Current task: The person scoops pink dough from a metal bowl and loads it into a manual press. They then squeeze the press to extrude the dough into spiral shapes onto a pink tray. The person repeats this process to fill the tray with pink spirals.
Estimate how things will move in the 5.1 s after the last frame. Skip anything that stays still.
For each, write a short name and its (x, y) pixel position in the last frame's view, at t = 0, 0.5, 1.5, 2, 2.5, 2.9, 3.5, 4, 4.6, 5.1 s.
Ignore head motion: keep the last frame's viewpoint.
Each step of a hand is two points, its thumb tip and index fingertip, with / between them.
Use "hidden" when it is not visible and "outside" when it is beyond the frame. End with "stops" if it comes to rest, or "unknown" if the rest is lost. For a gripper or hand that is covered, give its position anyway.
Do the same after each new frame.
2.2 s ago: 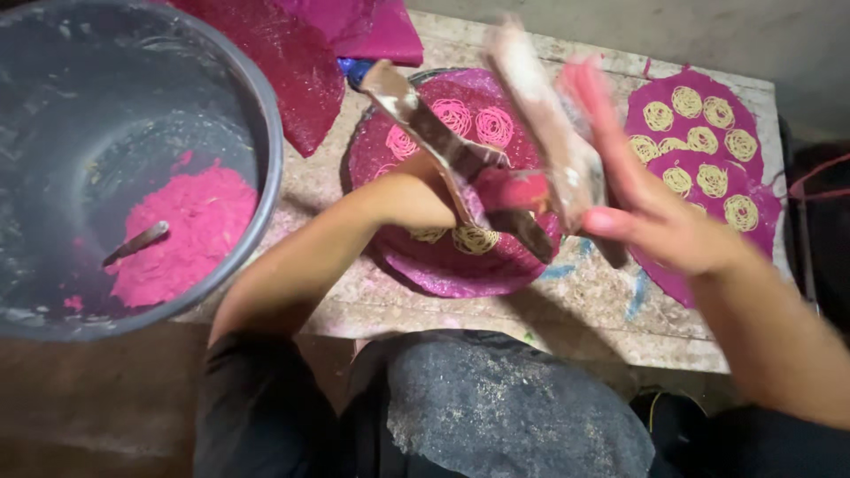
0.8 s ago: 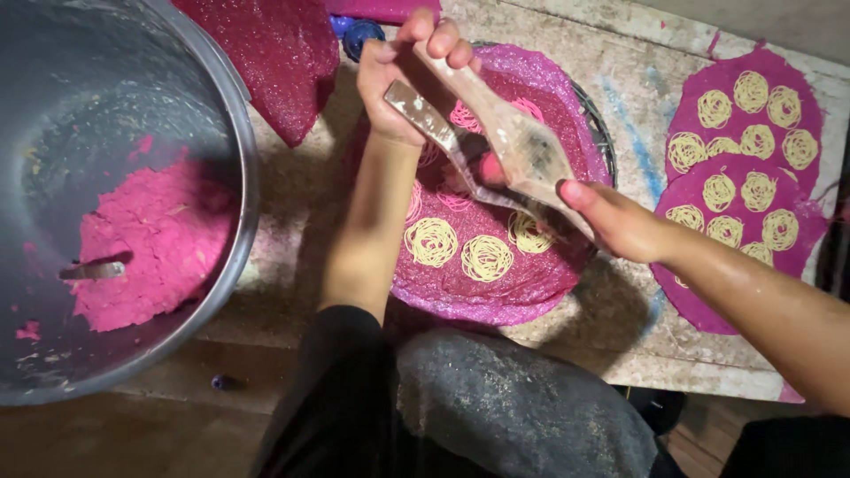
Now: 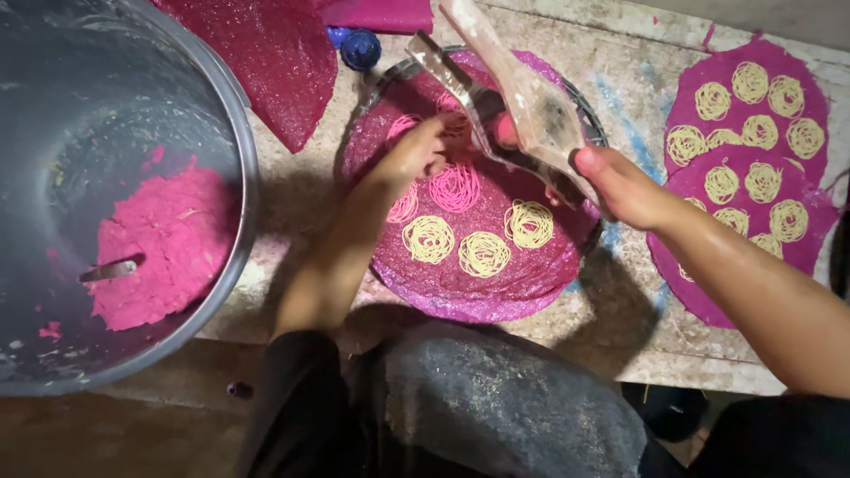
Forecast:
manual dough press: (521, 122) (578, 146) (560, 133) (585, 119) (631, 112) (689, 151) (699, 173) (621, 136) (623, 130) (645, 108)
left hand: (442, 125)/(462, 125) (469, 137)/(464, 86) (465, 30)/(492, 34) (494, 28)/(542, 34) (466, 168)/(497, 133) (509, 157)/(528, 150) (513, 132)/(538, 106) (523, 19)/(559, 46) (520, 21)/(549, 52) (561, 46)/(586, 93)
right hand: (589, 156)/(552, 185) (650, 188)/(581, 209) (605, 166)/(583, 211) (636, 157)/(614, 188) (678, 157)/(631, 178) (748, 206)/(664, 190) (753, 226)/(666, 210) (660, 175)/(634, 206) (664, 166)/(646, 212) (684, 144)/(662, 178)

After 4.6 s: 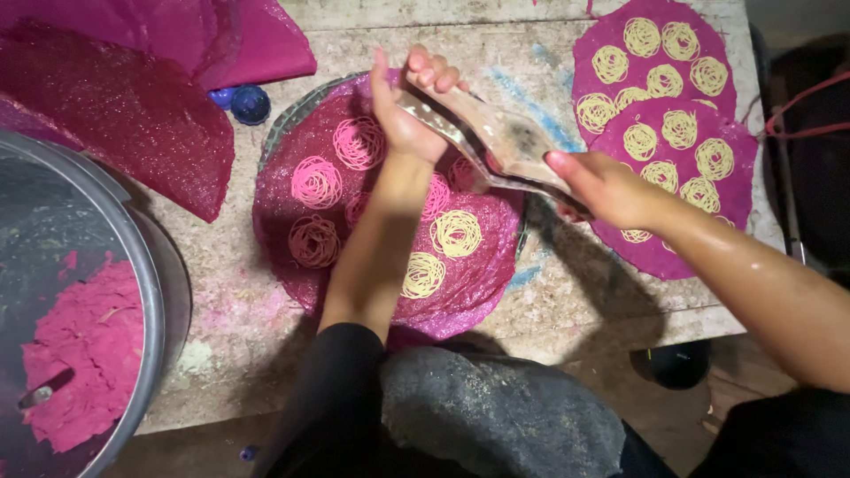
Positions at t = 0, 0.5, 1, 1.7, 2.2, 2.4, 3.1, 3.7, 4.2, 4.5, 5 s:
manual dough press: (494, 137) (510, 110) (528, 65) (521, 102) (521, 102) (521, 102) (521, 102) (521, 102) (521, 102) (500, 102) (423, 177)
dark red mesh sheet with pink and yellow spirals: (392, 206) (392, 206) (392, 206) (403, 207) (402, 217) (401, 225) (414, 231) (654, 252) (650, 259) (622, 261) (622, 261)
round tray lined with pink sheets: (389, 206) (389, 206) (389, 206) (389, 206) (389, 206) (389, 206) (389, 206) (389, 206) (381, 212) (390, 215) (361, 241)
left hand: (375, 51)/(411, 75) (434, 60)/(476, 96) (386, 197)/(388, 172) (295, 207)/(273, 184) (280, 187)/(272, 171) (294, 189)/(280, 177) (294, 184)/(299, 169) (584, 176)/(596, 167) (317, 236)/(256, 218) (312, 262)/(269, 241) (221, 228)/(251, 165)
right hand: (554, 156)/(558, 200) (565, 131)/(562, 164) (540, 97)/(571, 91) (516, 195)/(526, 190) (511, 200)/(522, 196) (512, 203)/(527, 191) (538, 197)/(544, 193) (758, 298)/(761, 300) (571, 185)/(597, 158) (512, 156)/(544, 106) (509, 192)/(482, 216)

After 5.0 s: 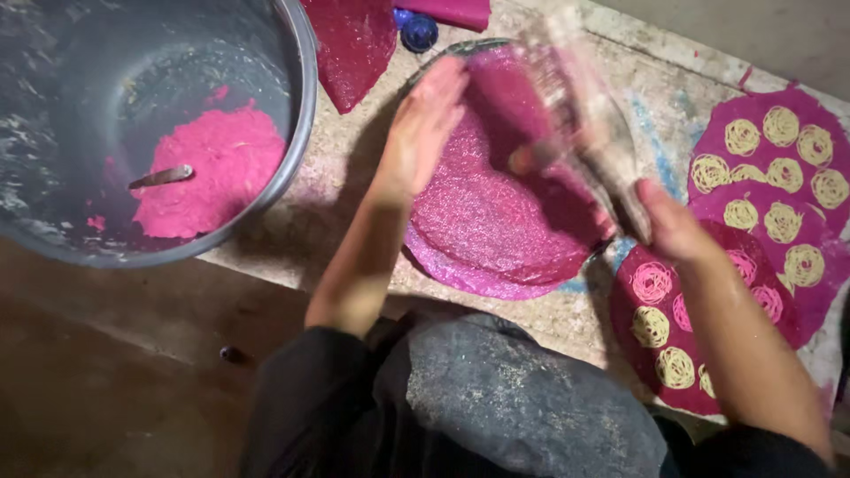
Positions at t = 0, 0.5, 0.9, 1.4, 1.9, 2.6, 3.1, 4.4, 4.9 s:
manual dough press: (584, 133) (466, 166) (472, 152) (482, 136) (508, 115) (407, 447) (107, 371) outside outside
metal spatula: (162, 177) (162, 177) (162, 177) (162, 177) (162, 177) (162, 177) (162, 177) hidden (105, 187)
left hand: (424, 88)/(447, 57) (355, 80)/(393, 102) (360, 63)/(399, 88) (377, 43)/(415, 62) (442, 178)/(440, 130) (417, 406)/(456, 352) (87, 367)/(127, 316) outside (45, 242)/outside
right hand: (648, 182)/(599, 201) (528, 190)/(524, 210) (532, 172)/(542, 205) (538, 157)/(549, 188) (564, 151)/(553, 183) (509, 394)/(473, 298) (331, 269)/(322, 232) (163, 194)/(127, 209) (113, 192)/(111, 188)

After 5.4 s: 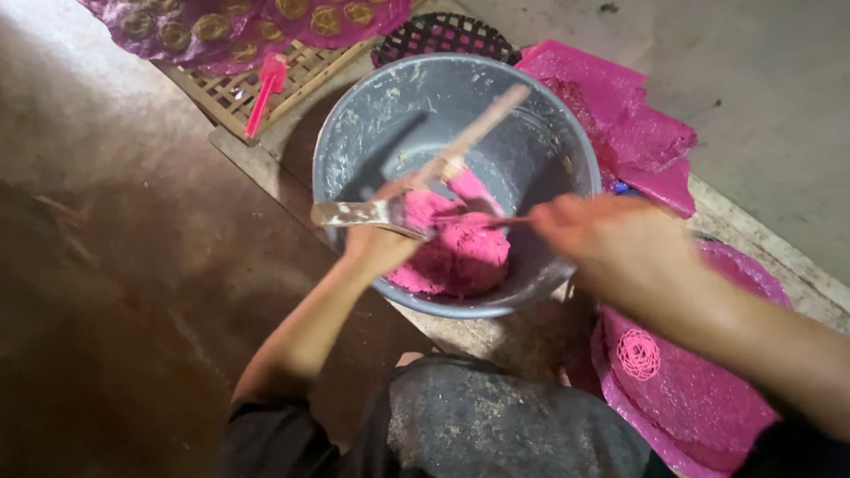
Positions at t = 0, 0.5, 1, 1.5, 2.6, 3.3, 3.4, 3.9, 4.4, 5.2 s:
manual dough press: (418, 193) (402, 165) (415, 155) (384, 122) (712, 352) (701, 341) (687, 339) (682, 318) (672, 294) (676, 290)
round tray lined with pink sheets: (697, 358) (697, 358) (697, 358) (697, 358) (697, 358) (655, 319) (666, 312) (686, 310) stops
metal spatula: (491, 220) (504, 193) (483, 175) (453, 223) (451, 232) stops
left hand: (429, 229)/(422, 188) (425, 199)/(405, 159) (432, 185)/(421, 153) (402, 166)/(396, 149) (665, 377)/(683, 360) (565, 278)/(557, 251) (593, 265)/(574, 228) (642, 217)/(665, 226) (630, 197)/(649, 209) (603, 240)/(622, 275)
right hand: (577, 247)/(557, 230) (565, 225)/(556, 202) (516, 221)/(508, 189) (494, 246)/(476, 210) (774, 453)/(723, 368) (741, 414)/(687, 377) (745, 408)/(671, 375) (728, 371)/(672, 391) (708, 342)/(677, 372) (720, 334)/(684, 339)

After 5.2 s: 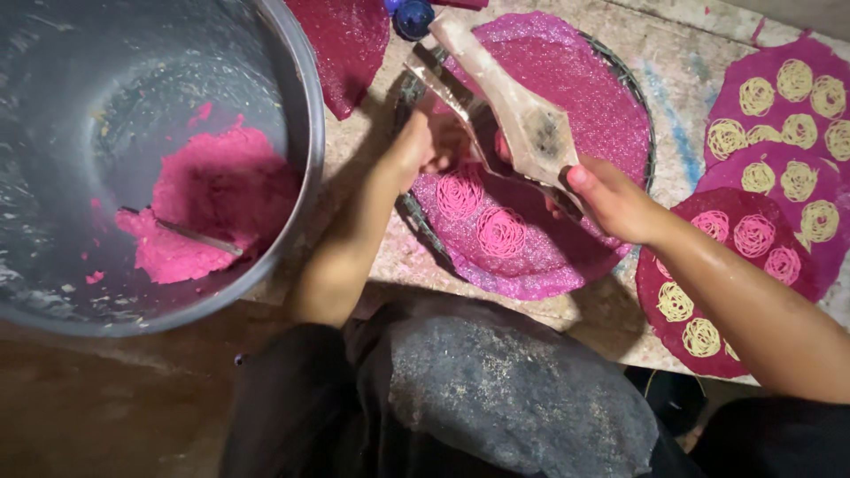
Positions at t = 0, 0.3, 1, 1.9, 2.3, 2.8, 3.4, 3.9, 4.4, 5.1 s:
manual dough press: (518, 129) (531, 116) (506, 102) (511, 60) (518, 54) (550, 67) (531, 49) (548, 32) outside (542, 25)
left hand: (425, 94)/(468, 123) (435, 171)/(432, 122) (382, 2)/(425, 8) outside (434, 51)/(467, 62) (436, 47)/(459, 11) outside outside outside/(494, 10) (528, 104)/(550, 31)
right hand: (573, 168)/(547, 178) (587, 155)/(553, 186) (568, 124)/(551, 171) (571, 85)/(567, 124) (579, 80)/(563, 120) (610, 97)/(575, 141) (591, 63)/(586, 114) (605, 44)/(608, 98) (620, 22)/(609, 69) (628, 140)/(643, 103)

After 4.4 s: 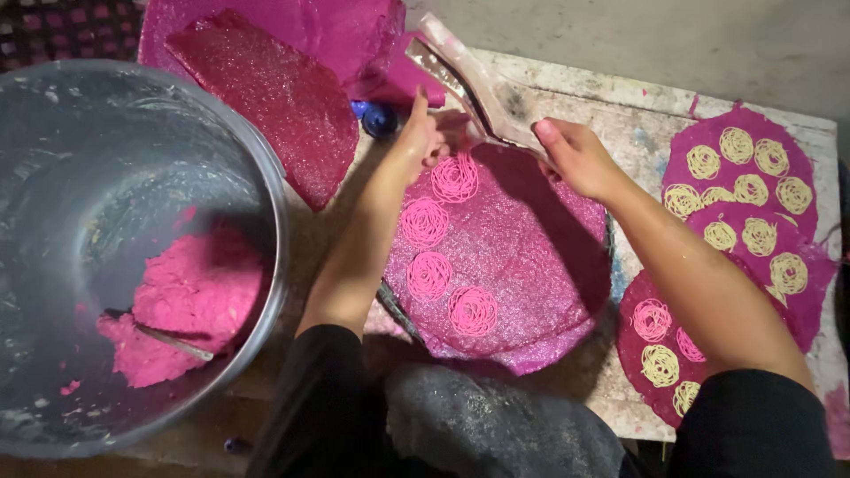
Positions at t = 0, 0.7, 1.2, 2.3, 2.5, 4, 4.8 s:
manual dough press: (485, 104) (456, 146) outside outside outside (3, 380) outside
metal spatula: (173, 341) (173, 341) hidden hidden hidden (71, 391) (92, 366)
left hand: (418, 88)/(445, 111) (459, 202)/(468, 146) (284, 407)/(294, 348) outside outside (42, 378)/outside outside
right hand: (541, 124)/(542, 158) (533, 235)/(549, 200) outside (181, 343)/(167, 333) (183, 381)/(166, 370) (135, 434)/(68, 411) (121, 405)/(56, 389)

